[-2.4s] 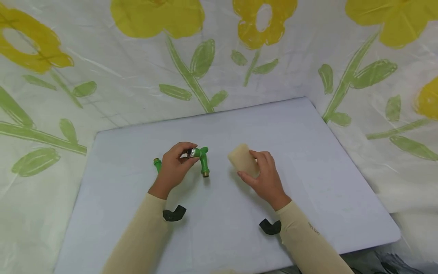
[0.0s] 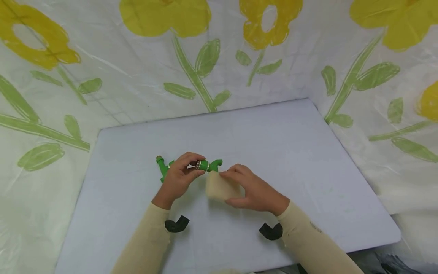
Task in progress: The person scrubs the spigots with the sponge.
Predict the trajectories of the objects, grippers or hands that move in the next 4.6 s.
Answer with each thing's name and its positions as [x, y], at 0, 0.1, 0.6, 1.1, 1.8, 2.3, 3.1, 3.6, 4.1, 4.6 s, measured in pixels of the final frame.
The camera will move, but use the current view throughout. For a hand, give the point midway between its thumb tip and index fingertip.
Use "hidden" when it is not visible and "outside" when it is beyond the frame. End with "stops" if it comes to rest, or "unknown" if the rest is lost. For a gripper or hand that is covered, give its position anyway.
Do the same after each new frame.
beige sponge: [222, 186] [223, 182] [221, 186] [223, 183] [221, 178] [221, 179] [223, 167] [221, 173] [225, 159] [229, 152]
green spigot with chrome knob: [211, 166] [211, 166] [212, 166] [212, 164] [209, 160] [209, 159] [207, 161] [208, 157] [212, 162] [215, 165]
right hand: [221, 186] [222, 182] [220, 186] [222, 181] [221, 180] [220, 179] [223, 168] [221, 174] [224, 165] [226, 157]

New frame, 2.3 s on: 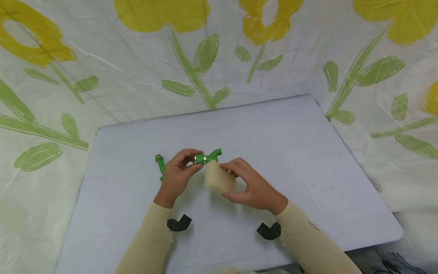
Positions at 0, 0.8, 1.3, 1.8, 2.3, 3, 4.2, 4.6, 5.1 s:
beige sponge: [220, 178] [223, 166] [220, 173] [224, 158] [228, 151] [223, 155] [221, 158] [218, 163] [217, 170]
green spigot with chrome knob: [209, 158] [207, 160] [207, 156] [212, 161] [215, 164] [210, 165] [210, 166] [205, 170] [207, 158]
left hand: [198, 160] [199, 160] [198, 158] [201, 163] [207, 165] [207, 168] [207, 168] [206, 167] [204, 165]
right hand: [220, 178] [223, 167] [220, 173] [224, 164] [226, 156] [219, 159] [219, 161] [218, 166] [217, 170]

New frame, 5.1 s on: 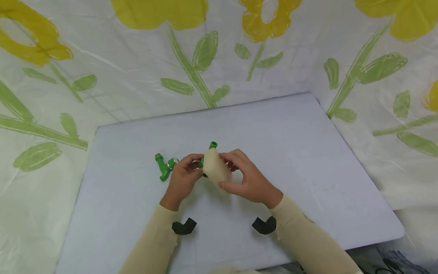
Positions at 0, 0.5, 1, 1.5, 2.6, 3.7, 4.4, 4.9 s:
beige sponge: [216, 169] [222, 165] [214, 170] [220, 165] [215, 161] [217, 161] [226, 160] [228, 168]
green spigot with chrome knob: [207, 157] [205, 157] [201, 168] [200, 162] [200, 169] [201, 169] [212, 167] [211, 174]
left hand: [203, 164] [197, 160] [199, 158] [200, 157] [204, 168] [205, 168] [204, 171] [202, 177]
right hand: [217, 169] [220, 164] [213, 169] [219, 163] [216, 161] [218, 162] [224, 160] [225, 167]

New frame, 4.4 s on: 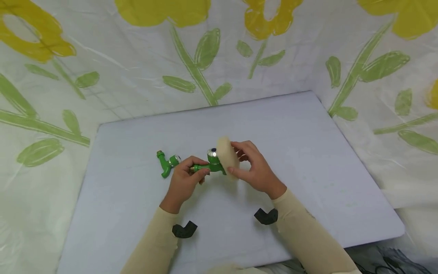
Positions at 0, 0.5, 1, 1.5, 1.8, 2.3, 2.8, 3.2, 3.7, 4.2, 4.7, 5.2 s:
beige sponge: [227, 158] [230, 165] [232, 169] [234, 172] [234, 177] [226, 173] [222, 174] [221, 170] [220, 169] [224, 166] [236, 156] [240, 152]
green spigot with chrome knob: [214, 164] [213, 171] [214, 176] [216, 179] [218, 181] [205, 169] [207, 168] [205, 167] [205, 165] [203, 160] [201, 156] [201, 156]
left hand: [206, 169] [203, 174] [204, 179] [208, 181] [209, 180] [204, 172] [203, 172] [202, 171] [202, 168] [194, 164] stops
right hand: [226, 157] [226, 164] [228, 166] [232, 172] [231, 175] [226, 175] [226, 173] [226, 169] [225, 168] [227, 167] [239, 158] [242, 154]

